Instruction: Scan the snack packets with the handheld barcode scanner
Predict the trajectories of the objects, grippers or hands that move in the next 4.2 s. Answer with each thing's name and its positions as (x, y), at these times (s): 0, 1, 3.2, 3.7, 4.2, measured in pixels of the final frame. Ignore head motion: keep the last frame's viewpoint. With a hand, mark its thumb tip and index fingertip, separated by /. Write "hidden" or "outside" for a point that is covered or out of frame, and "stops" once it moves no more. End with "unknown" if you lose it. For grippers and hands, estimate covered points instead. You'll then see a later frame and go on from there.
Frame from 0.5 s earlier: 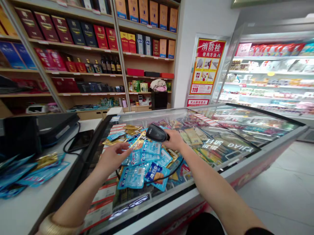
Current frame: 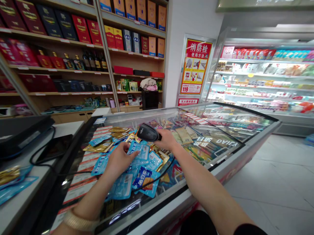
black handheld barcode scanner: (149, 133) (144, 140) (148, 137) stops
light blue snack packet: (139, 151) (119, 142) hidden hidden hidden
left hand: (138, 150)/(130, 150) (117, 143)/(110, 144) unknown
right hand: (153, 141)/(152, 137) (150, 147)/(147, 142) (153, 145)/(150, 141) (152, 146)/(150, 142) (150, 144)/(149, 139)

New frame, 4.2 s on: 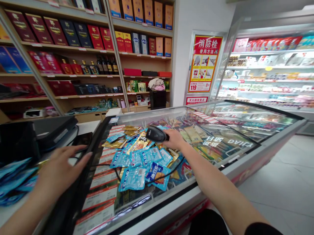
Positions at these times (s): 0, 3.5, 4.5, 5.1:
gold snack packet: (140, 142) (140, 142) (142, 139) (111, 139)
left hand: (101, 153)/(97, 148) (49, 158)/(46, 155) (142, 143)/(135, 134) (110, 138)/(110, 137)

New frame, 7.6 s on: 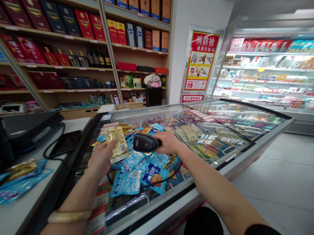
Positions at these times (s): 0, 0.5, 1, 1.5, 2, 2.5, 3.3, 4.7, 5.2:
black handheld barcode scanner: (146, 143) (152, 136) (153, 134) (156, 130) (156, 129) (147, 139) (146, 141) (149, 137) (154, 134)
gold snack packet: (117, 144) (17, 153) hidden hidden hidden hidden hidden hidden hidden
light blue snack packet: (132, 161) (132, 161) (132, 161) (133, 153) (128, 144) (117, 141) (119, 142) (110, 140) outside
left hand: (119, 139)/(120, 138) (17, 157)/(12, 153) unknown
right hand: (153, 149)/(151, 144) (158, 143)/(154, 138) (159, 141)/(156, 137) (161, 138)/(159, 133) (160, 137)/(160, 133) (153, 147)/(149, 139) (152, 148)/(149, 142) (155, 144)/(153, 139) (159, 141)/(156, 138)

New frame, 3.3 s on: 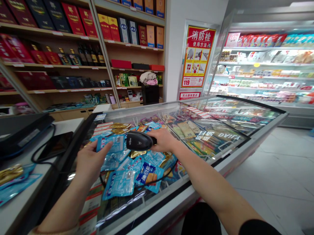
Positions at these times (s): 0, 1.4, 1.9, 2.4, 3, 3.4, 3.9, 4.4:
black handheld barcode scanner: (140, 141) (144, 136) (148, 133) (149, 131) (151, 127) (151, 126) (147, 133) (145, 136)
light blue snack packet: (110, 143) (99, 141) outside hidden hidden hidden hidden hidden
light blue snack packet: (119, 157) (119, 157) (119, 157) (119, 157) (120, 153) (112, 132) (115, 134) (115, 136)
left hand: (115, 143)/(111, 140) (101, 140)/(98, 139) outside outside (121, 152)/(111, 148) (115, 134)/(109, 130) (116, 137)/(113, 134) (116, 139)/(113, 136)
right hand: (147, 148)/(144, 141) (150, 143)/(147, 138) (154, 140)/(151, 137) (156, 138)/(153, 135) (156, 136)/(155, 131) (155, 135)/(155, 129) (153, 141)/(151, 136) (151, 143)/(148, 138)

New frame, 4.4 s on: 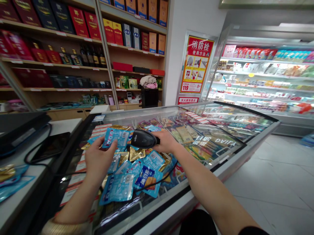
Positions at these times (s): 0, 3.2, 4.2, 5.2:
black handheld barcode scanner: (144, 139) (150, 131) (150, 130) (146, 136)
light blue snack packet: (113, 163) (113, 163) (120, 135) (119, 141)
left hand: (116, 141)/(113, 138) (99, 167)/(94, 155) (121, 140)/(115, 135) (118, 142)/(114, 137)
right hand: (151, 147)/(148, 141) (155, 140)/(153, 134) (154, 139)/(154, 135) (152, 144)/(150, 139)

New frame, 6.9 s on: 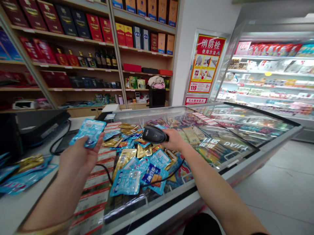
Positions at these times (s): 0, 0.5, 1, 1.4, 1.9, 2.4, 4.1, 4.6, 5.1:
light blue snack packet: (126, 182) (126, 182) (126, 182) (126, 181) (125, 143) (125, 138) (107, 135) outside hidden

